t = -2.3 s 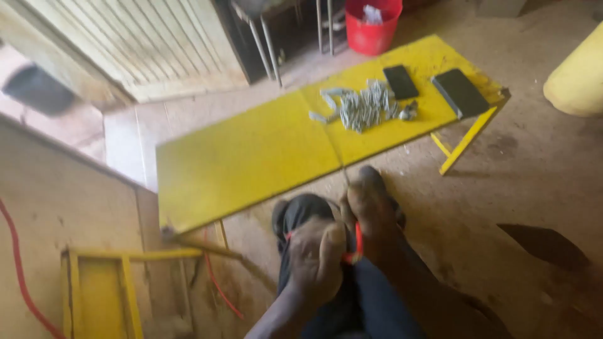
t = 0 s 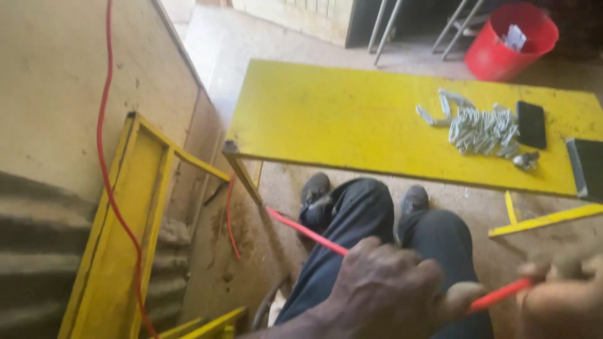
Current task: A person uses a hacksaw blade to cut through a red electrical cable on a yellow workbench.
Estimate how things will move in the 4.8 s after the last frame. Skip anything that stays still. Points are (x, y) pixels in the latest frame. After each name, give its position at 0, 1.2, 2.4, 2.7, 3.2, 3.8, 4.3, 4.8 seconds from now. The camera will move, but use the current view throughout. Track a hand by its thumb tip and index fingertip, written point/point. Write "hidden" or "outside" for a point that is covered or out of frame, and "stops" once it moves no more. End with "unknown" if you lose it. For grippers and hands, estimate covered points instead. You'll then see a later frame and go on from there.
hacksaw blade: hidden (480, 124) (572, 156) (600, 159) outside (594, 183) outside (488, 86)
red electrical cable: (415, 282) (404, 282) (417, 283) (413, 296) (424, 260) (427, 253) (405, 222) (369, 180)
left hand: (477, 289)/(412, 299) (449, 244)/(417, 271) (481, 258)/(450, 259) (475, 248)/(443, 260) (410, 205)/(395, 231) (439, 210)/(438, 222) (423, 184)/(433, 205) (404, 181)/(410, 173)
right hand: (454, 234)/(441, 274) (429, 179)/(417, 212) (491, 198)/(459, 222) (498, 179)/(475, 203) outside/(551, 260) (470, 242)/(440, 240) (452, 208)/(418, 211) (397, 183)/(377, 183)

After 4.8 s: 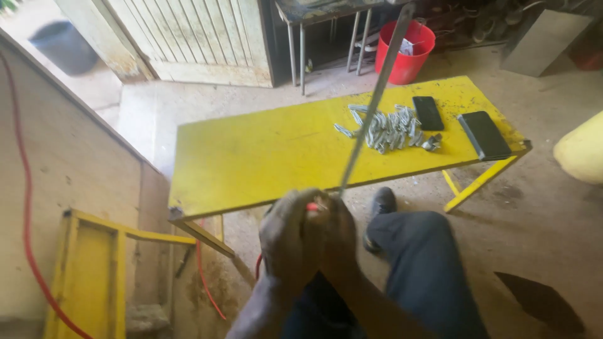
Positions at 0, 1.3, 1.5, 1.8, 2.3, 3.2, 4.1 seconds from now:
hacksaw blade: (373, 105) (467, 201) (446, 197) (438, 200) (364, 163) (321, 188) hidden
red electrical cable: (312, 207) (45, 322) outside (76, 282) (114, 259) (217, 264) (217, 264)
red electrical cable: (27, 198) (27, 198) (27, 198) (27, 198) (27, 198) (9, 216) (345, 234)
right hand: (332, 203)/(317, 208) (442, 199)/(402, 203) (415, 206)/(387, 208) (400, 219)/(377, 220) (321, 278)/(302, 276) (328, 267)/(320, 263) (419, 253)/(403, 234)

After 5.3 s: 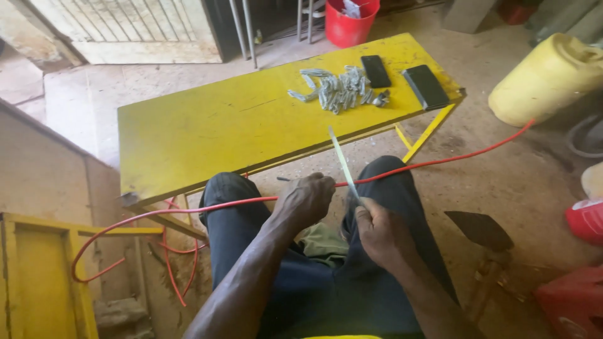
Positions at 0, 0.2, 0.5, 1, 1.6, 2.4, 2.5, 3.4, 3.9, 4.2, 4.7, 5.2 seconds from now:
hacksaw blade: (344, 168) (338, 162) (334, 169) (343, 177) (336, 175) (340, 177) (339, 177) (330, 171) (331, 171) (337, 171) (329, 166) (317, 162)
red electrical cable: (301, 193) (301, 195) (314, 208) (317, 201) (313, 193) (316, 196) (318, 196) (327, 190) (328, 188) (325, 188) (296, 161) (294, 166)
left hand: (331, 194)/(328, 194) (330, 194)/(327, 195) (344, 208)/(342, 214) (350, 194)/(353, 196) (333, 199)/(327, 211) (344, 196)/(332, 213) (343, 198)/(332, 213) (335, 201)/(330, 201) (337, 199)/(333, 201) (340, 196)/(332, 205) (322, 166)/(315, 180) (316, 170)/(316, 173)
right hand: (357, 206)/(359, 200) (361, 200)/(358, 199) (369, 205)/(370, 206) (371, 214)/(368, 204) (359, 213)/(357, 209) (362, 215)/(363, 213) (360, 213)/(362, 215) (348, 216)/(354, 216) (350, 219)/(355, 216) (358, 224)/(362, 191) (348, 209)/(351, 197) (332, 211)/(337, 203)

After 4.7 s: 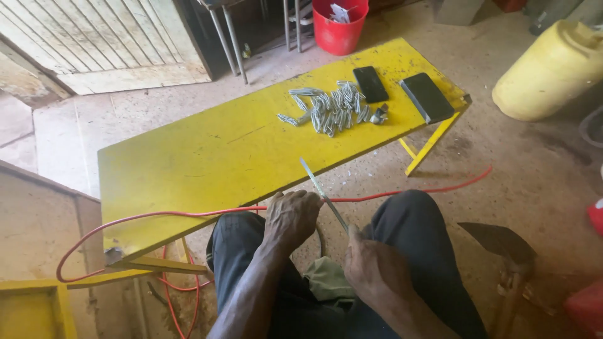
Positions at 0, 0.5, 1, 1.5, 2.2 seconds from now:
hacksaw blade: (326, 198) (313, 194) (308, 186) (322, 204) (296, 205)
red electrical cable: (287, 204) (288, 210) (302, 229) (305, 226) (277, 240)
left hand: (319, 199)/(312, 214) (312, 205)/(313, 206) (322, 234)/(318, 238) (323, 225)/(324, 229) (303, 240)/(307, 244)
right hand: (351, 247)/(354, 230) (334, 250)/(339, 238) (337, 236)/(331, 209) (353, 273)/(346, 234) (327, 268)/(322, 232)

